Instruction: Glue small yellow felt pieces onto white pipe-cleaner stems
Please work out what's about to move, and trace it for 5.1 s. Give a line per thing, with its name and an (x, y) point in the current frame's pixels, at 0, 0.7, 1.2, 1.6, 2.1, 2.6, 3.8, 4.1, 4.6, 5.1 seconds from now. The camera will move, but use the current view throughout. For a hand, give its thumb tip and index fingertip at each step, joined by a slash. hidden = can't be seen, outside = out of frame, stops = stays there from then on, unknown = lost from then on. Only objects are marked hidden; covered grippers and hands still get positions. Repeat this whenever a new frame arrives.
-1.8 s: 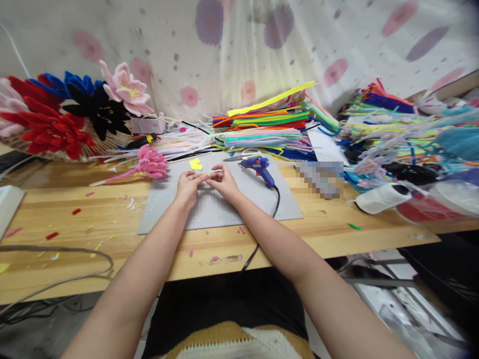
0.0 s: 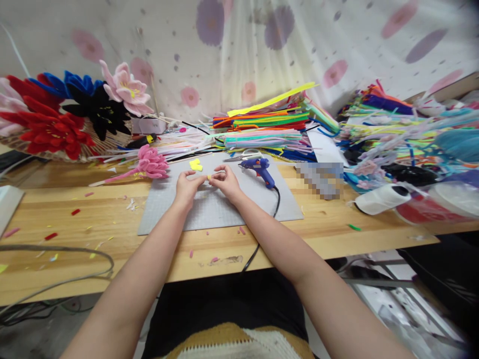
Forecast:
blue hot glue gun: (260, 168) (260, 168) (260, 168) (260, 168) (260, 163) (238, 176) stops
right hand: (208, 180)/(216, 171) (209, 178)/(216, 171) (210, 178)/(216, 171) (243, 190)/(253, 190) (249, 169)/(253, 169) (230, 183)/(232, 184) (228, 183)/(230, 185) (228, 182)/(232, 186) (229, 182)/(234, 187) (229, 184)/(231, 185)

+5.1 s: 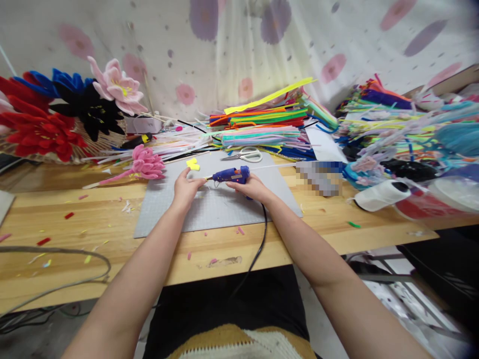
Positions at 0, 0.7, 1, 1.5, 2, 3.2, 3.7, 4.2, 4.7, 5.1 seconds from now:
blue hot glue gun: (234, 176) (250, 167) (254, 165) (267, 166) stops
white-handled scissors: (244, 155) (244, 155) (244, 155) (244, 155) (244, 155) (244, 155) (244, 155) (234, 156) (238, 151) (216, 159)
left hand: (207, 180)/(190, 168) (207, 179)/(189, 167) (207, 178)/(189, 166) (206, 178)/(192, 166) (199, 176)/(191, 166) (208, 178)/(204, 170) (199, 174)/(190, 169) (198, 174)/(186, 171) stops
right hand: (226, 184)/(229, 184) (240, 172)/(245, 179) (245, 170)/(249, 171) (258, 172)/(261, 169) (266, 181)/(272, 177) (211, 183)/(217, 174) (231, 156)/(229, 153) (241, 156)/(241, 153) (245, 154)/(249, 151) (218, 167)/(228, 158)

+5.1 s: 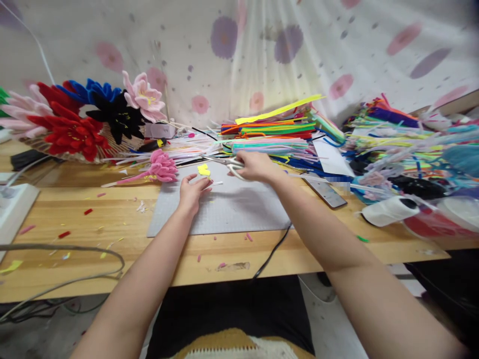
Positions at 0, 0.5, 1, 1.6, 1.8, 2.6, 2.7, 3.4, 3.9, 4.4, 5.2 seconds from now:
white-handled scissors: (232, 167) (236, 190) (235, 189) (234, 190) (234, 191) (235, 191) (235, 191) (236, 188) (235, 167) (240, 164) (249, 160)
right hand: (230, 173)/(239, 165) (235, 194)/(243, 188) (236, 195)/(242, 190) (233, 194)/(240, 191) (233, 195)/(240, 192) (234, 195)/(241, 193) (234, 195)/(241, 193) (234, 192)/(242, 191) (238, 175)/(241, 168) unknown

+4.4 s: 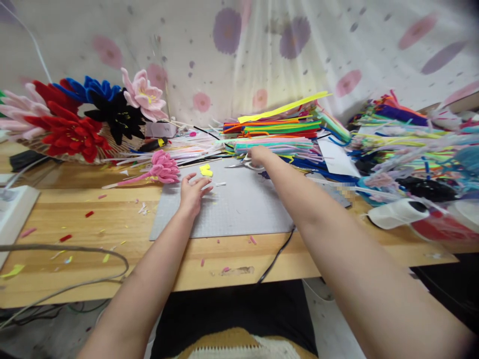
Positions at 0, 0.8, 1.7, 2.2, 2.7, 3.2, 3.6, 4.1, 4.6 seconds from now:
white-handled scissors: (244, 165) (252, 161) stops
left hand: (209, 179)/(195, 175) (220, 182)/(204, 175) (223, 187)/(209, 175) (224, 184)/(213, 175) (225, 187)/(213, 175) (228, 185)/(215, 175) (225, 184)/(209, 176) (225, 184)/(206, 179) (227, 185)/(215, 177)

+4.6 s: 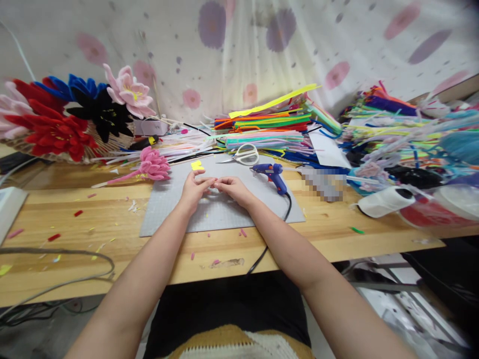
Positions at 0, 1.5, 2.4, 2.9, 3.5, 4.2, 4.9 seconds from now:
left hand: (216, 179)/(204, 173) (215, 180)/(198, 174) (216, 186)/(203, 176) (214, 184)/(203, 171) (200, 186)/(189, 167) (195, 178)/(190, 164) (200, 180)/(190, 159)
right hand: (213, 184)/(214, 188) (212, 187)/(212, 188) (214, 185)/(215, 186) (227, 172)/(226, 175) (234, 172)/(231, 170) (227, 177)/(226, 171) (202, 169)/(207, 159)

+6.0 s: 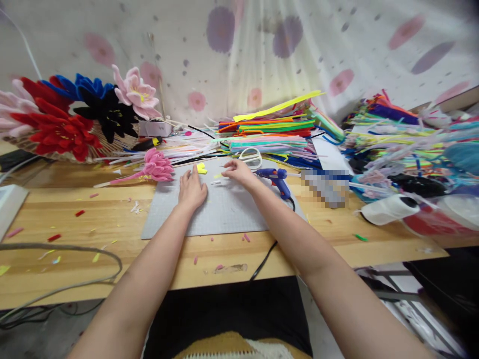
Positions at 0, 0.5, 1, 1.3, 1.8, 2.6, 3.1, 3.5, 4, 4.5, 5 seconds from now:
blue hot glue gun: (276, 177) (276, 177) (276, 177) (276, 177) (276, 177) (276, 177) (276, 177) (275, 178) (264, 173) (243, 183) (241, 184)
small yellow felt piece: (218, 176) (231, 189) stops
left hand: (203, 184)/(196, 165) (211, 183)/(210, 169) (214, 182)/(212, 170) (213, 183)/(213, 171) (208, 180)/(211, 170) (216, 185)/(216, 184) (210, 184)/(210, 186) stops
right hand: (222, 174)/(224, 169) (235, 181)/(232, 178) (223, 179)/(217, 172) (223, 178)/(216, 171) (230, 178)/(226, 166) (223, 183)/(221, 172) (245, 192)/(245, 192) (279, 191)/(287, 191) (253, 177)/(251, 182) (235, 190)/(237, 190) (234, 191)/(234, 187)

